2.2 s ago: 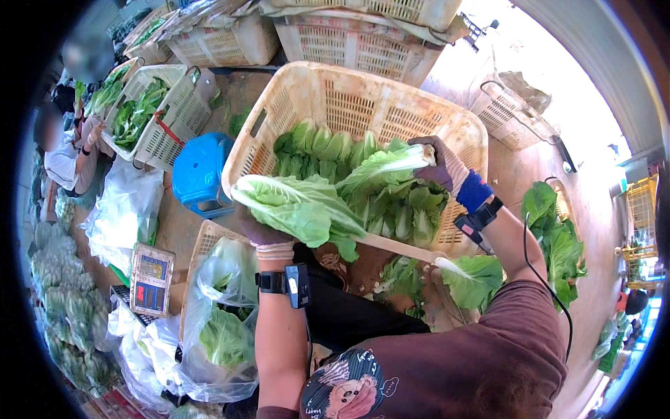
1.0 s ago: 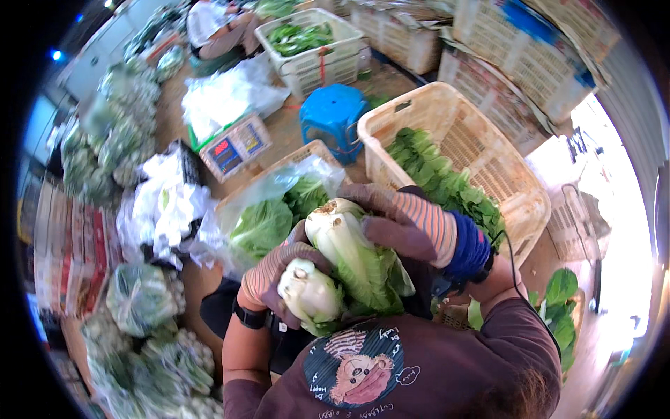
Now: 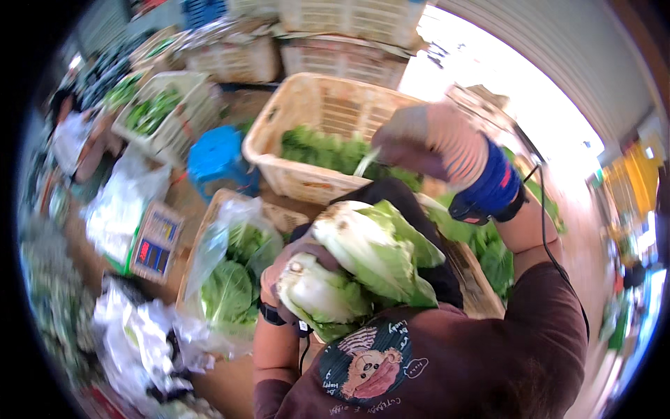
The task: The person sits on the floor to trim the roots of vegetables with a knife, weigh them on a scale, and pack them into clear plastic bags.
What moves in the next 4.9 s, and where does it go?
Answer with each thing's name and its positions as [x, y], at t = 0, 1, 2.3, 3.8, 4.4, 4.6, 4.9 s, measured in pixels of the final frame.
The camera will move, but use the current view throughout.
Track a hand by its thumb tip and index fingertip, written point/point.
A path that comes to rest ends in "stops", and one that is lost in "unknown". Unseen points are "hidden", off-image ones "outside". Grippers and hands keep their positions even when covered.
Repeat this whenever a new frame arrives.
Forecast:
green cabbage head with a narrow white stem: [322, 296] [338, 270] [479, 212] [523, 217] [513, 234] [516, 219] [495, 198]
green cabbage head with a broad white stem: [377, 249] [324, 233] [410, 174] [375, 269] stops
knife with a wooden handle: hidden [465, 195] [530, 190] [549, 224] [521, 236] [545, 259] [557, 215]
loose green leaf with a white stalk: [448, 218] [507, 193] [500, 201] stops
left hand: [303, 270]/[318, 257] [333, 271]/[318, 236] [473, 229]/[477, 185] [530, 235]/[525, 207] [516, 248]/[514, 225] [524, 233]/[522, 204] [483, 158]/[477, 137]
right hand: [393, 149]/[385, 144] [508, 203]/[505, 196] [490, 227]/[492, 206] [532, 240]/[540, 228] [514, 255]/[517, 247] [529, 263]/[528, 264] [530, 226]/[527, 229]

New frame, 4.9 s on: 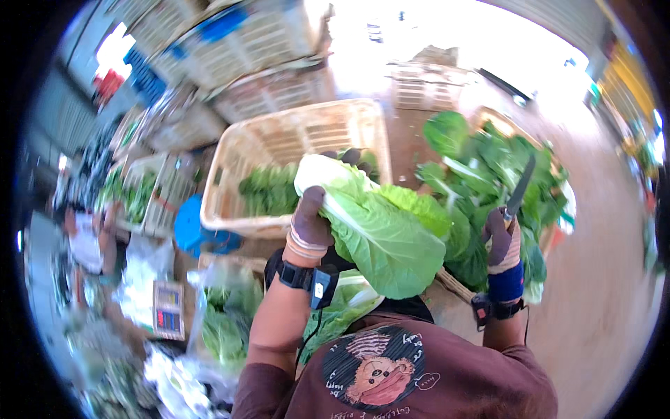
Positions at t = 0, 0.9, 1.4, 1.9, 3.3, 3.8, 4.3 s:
green cabbage head with a narrow white stem: [372, 223] [205, 324] [243, 314] hidden hidden hidden hidden
green cabbage head with a broad white stem: [343, 306] [343, 306] [343, 306] [343, 306] [393, 282] [429, 283] [429, 281]
knife with a wooden handle: [517, 194] [191, 278] [184, 247] [276, 179] [431, 250] [450, 279] [496, 255]
clear plastic bag of greens: [227, 314] [208, 328] [203, 324] [227, 300] stops
left hand: [317, 193]/[335, 154] [218, 319]/[202, 310] [254, 274]/[256, 268] [218, 280]/[216, 276] [402, 301]/[412, 262] [436, 300]/[447, 264] [433, 298]/[440, 254]
right hand: [492, 211]/[491, 215] [212, 291]/[208, 283] [209, 269]/[211, 268] [298, 192]/[297, 195] [437, 268]/[436, 238] [464, 296]/[465, 271] [492, 270]/[489, 274]

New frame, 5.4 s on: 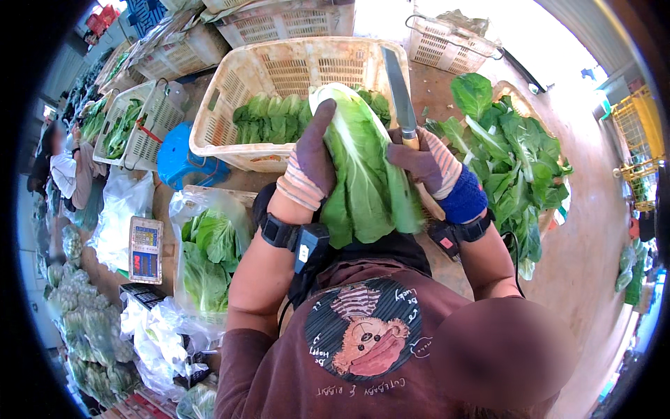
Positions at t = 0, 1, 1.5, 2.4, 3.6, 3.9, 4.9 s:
green cabbage head with a broad white stem: [363, 168] [184, 270] [224, 264] hidden hidden hidden hidden
large leafy cabbage head: hidden hidden hidden [352, 114] [367, 124] [355, 111] [484, 146]
knife with a wooden handle: [402, 105] [205, 197] [182, 181] [284, 99] [363, 124] [362, 97] [479, 153]
clear plastic bag of greens: [209, 251] [200, 235] [198, 254] [206, 227] stops
left hand: [329, 100]/[368, 107] [179, 261]/[154, 248] [218, 237]/[208, 227] [193, 252]/[199, 254] [250, 240]/[251, 230] [264, 217]/[261, 203] [457, 187]/[461, 134]
right hand: [391, 147]/[387, 140] [207, 213]/[193, 182] [189, 200]/[190, 208] [293, 116]/[305, 122] [372, 139]/[370, 132] [380, 117]/[374, 116] [498, 176]/[502, 157]

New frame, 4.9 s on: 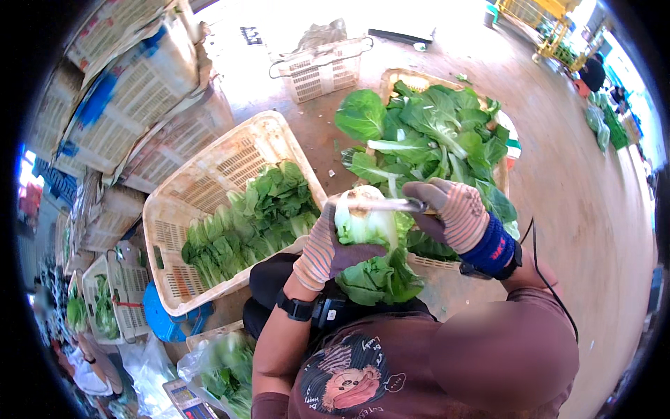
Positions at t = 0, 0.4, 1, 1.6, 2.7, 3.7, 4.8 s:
large leafy cabbage head: [372, 241] [397, 247] [428, 247] [365, 262] [361, 229] [280, 255] [227, 370]
knife with a wooden handle: [387, 205] [389, 236] [477, 218] [383, 201] [369, 241] [397, 256] [250, 247]
left hand: [385, 253]/[362, 193] [399, 264]/[385, 208] [422, 270]/[407, 208] [343, 241]/[341, 210] [389, 246]/[354, 204] [216, 283]/[223, 236] [227, 417]/[205, 392]
right hand: [419, 213]/[412, 194] [431, 233]/[419, 209] [477, 217]/[475, 223] [373, 238]/[374, 228] [406, 237]/[400, 212] [390, 239]/[386, 252] [254, 266]/[261, 270]

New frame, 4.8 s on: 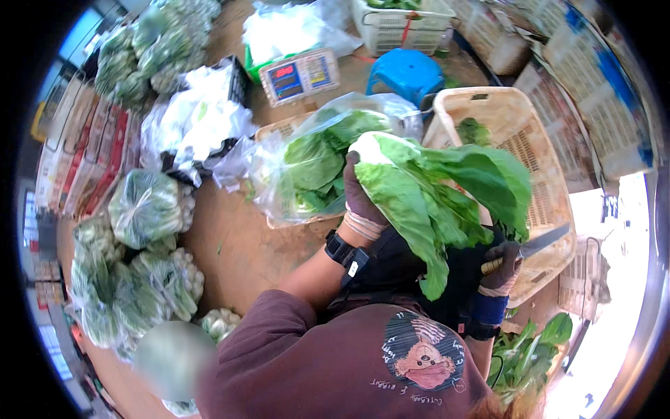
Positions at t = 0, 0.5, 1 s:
large leafy cabbage head: [429, 194] [309, 195] [309, 190]
left hand: [337, 156]/[383, 139] [264, 193]/[281, 193] [305, 211]/[292, 202]

